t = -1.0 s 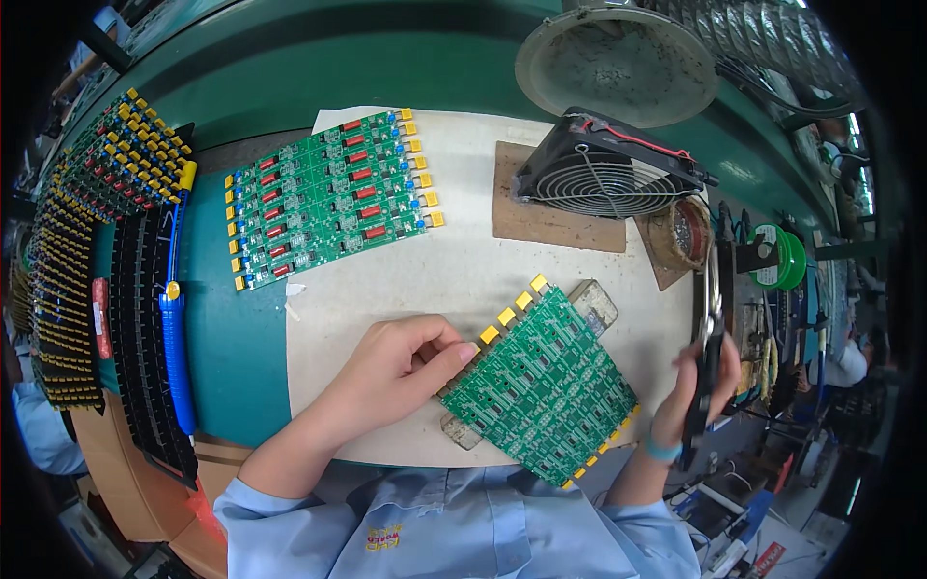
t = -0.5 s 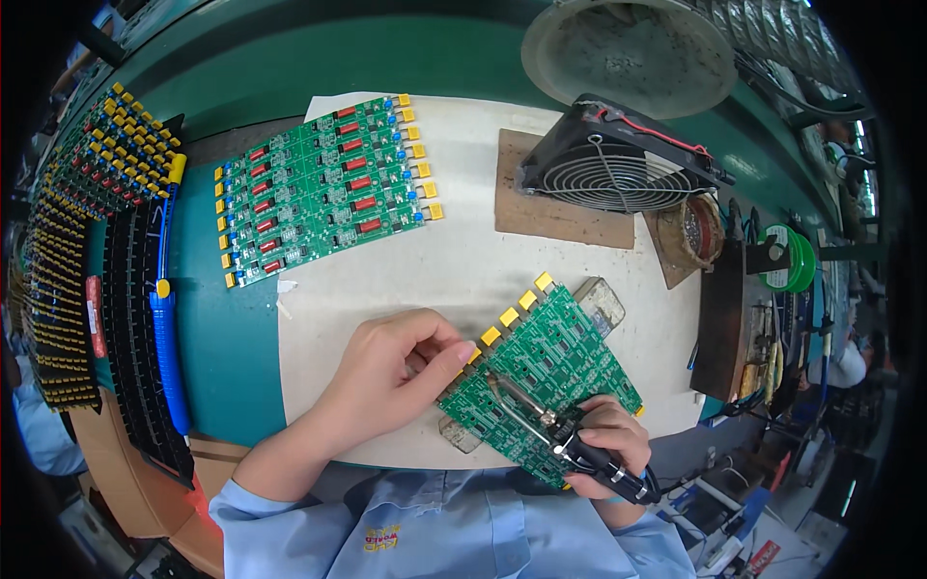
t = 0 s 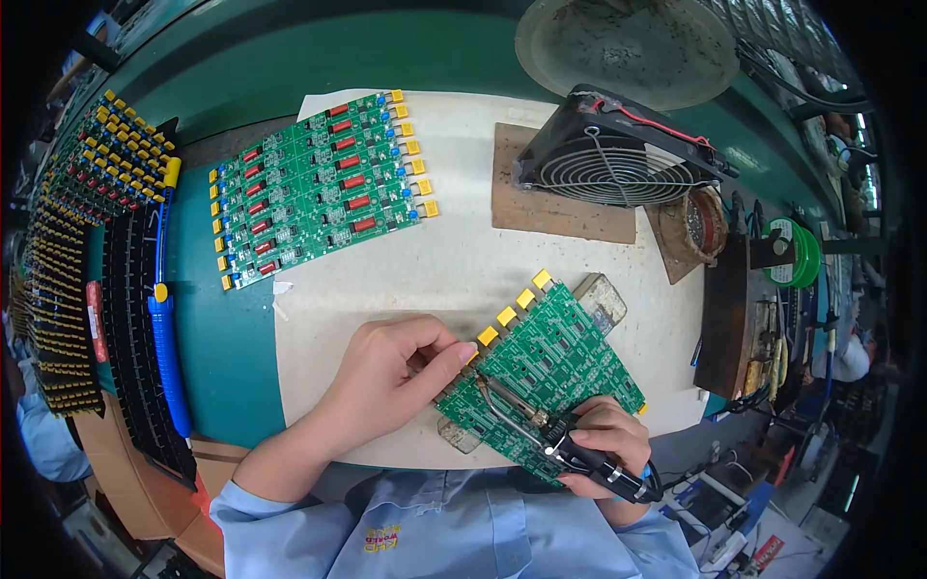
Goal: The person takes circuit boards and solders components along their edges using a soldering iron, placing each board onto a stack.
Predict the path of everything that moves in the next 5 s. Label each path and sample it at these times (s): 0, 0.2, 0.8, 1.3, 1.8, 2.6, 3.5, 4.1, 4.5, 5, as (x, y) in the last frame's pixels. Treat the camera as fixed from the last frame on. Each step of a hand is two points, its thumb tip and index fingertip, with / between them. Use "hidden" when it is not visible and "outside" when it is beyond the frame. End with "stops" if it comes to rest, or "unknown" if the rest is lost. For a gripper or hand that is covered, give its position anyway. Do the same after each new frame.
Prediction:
black soldering iron with solder feeder: (568, 444) (568, 442) (711, 348) (563, 446) (559, 449) (561, 447) (559, 453) (557, 451) (573, 447) (555, 458)
right hand: (551, 474)/(566, 438) (553, 473)/(566, 435) (694, 343)/(726, 310) (548, 475)/(565, 439) (543, 476)/(558, 440) (546, 476)/(563, 436) (545, 477)/(557, 442) (542, 479)/(556, 441) (555, 478)/(575, 436) (541, 483)/(554, 448)

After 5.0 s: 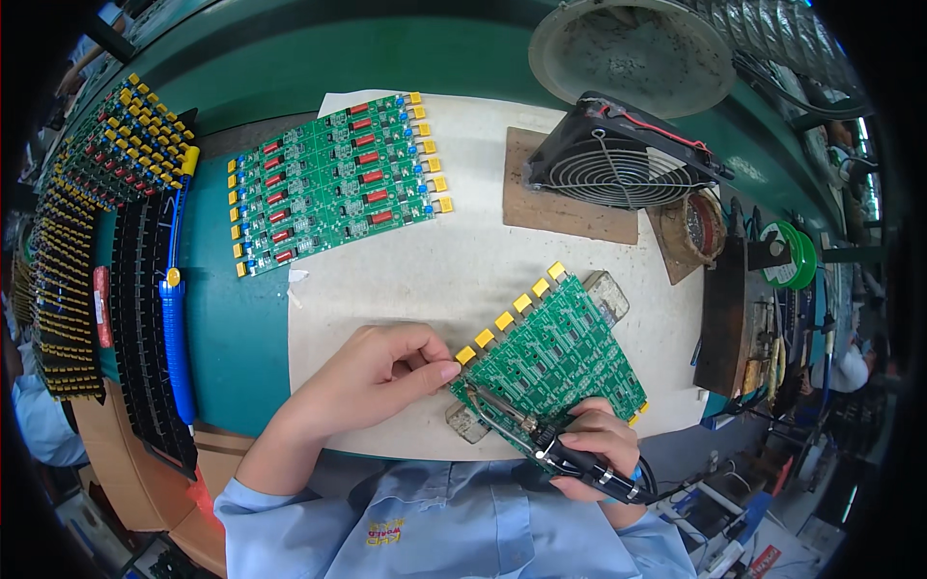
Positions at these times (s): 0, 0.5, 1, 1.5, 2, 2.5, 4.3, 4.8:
black soldering iron with solder feeder: (559, 450) (555, 450) (564, 449) (573, 447) (552, 451) (551, 450) (572, 437) (570, 435)
left hand: (448, 367)/(443, 377) (447, 371)/(444, 376) (446, 371)/(446, 375) (450, 369)/(451, 372) (450, 367)/(443, 380) (453, 366)/(443, 384) (465, 355)/(459, 366) (466, 357)/(459, 368)

